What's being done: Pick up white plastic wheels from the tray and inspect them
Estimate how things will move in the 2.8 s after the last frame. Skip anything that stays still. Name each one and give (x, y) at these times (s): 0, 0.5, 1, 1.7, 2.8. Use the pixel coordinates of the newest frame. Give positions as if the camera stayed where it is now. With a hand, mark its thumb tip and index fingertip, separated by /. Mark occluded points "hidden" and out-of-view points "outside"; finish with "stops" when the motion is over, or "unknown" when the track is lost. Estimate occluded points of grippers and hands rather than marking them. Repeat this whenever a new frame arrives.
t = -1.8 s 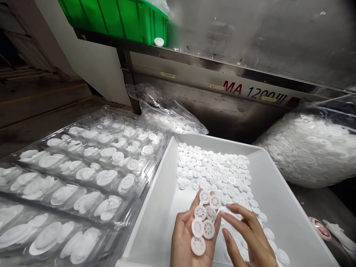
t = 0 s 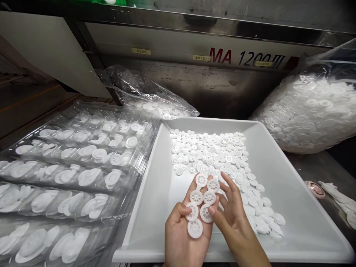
handful of white plastic wheels: (201, 204) (202, 205) (202, 204) (203, 205) (209, 221)
left hand: (194, 204)/(195, 174) (194, 205)/(199, 178) (194, 204)/(196, 180) (197, 203)/(198, 181) (211, 215)/(221, 186)
right hand: (214, 204)/(221, 177) (215, 204)/(213, 200) (220, 192)/(220, 185) (225, 209)/(218, 178) (228, 199)/(216, 191)

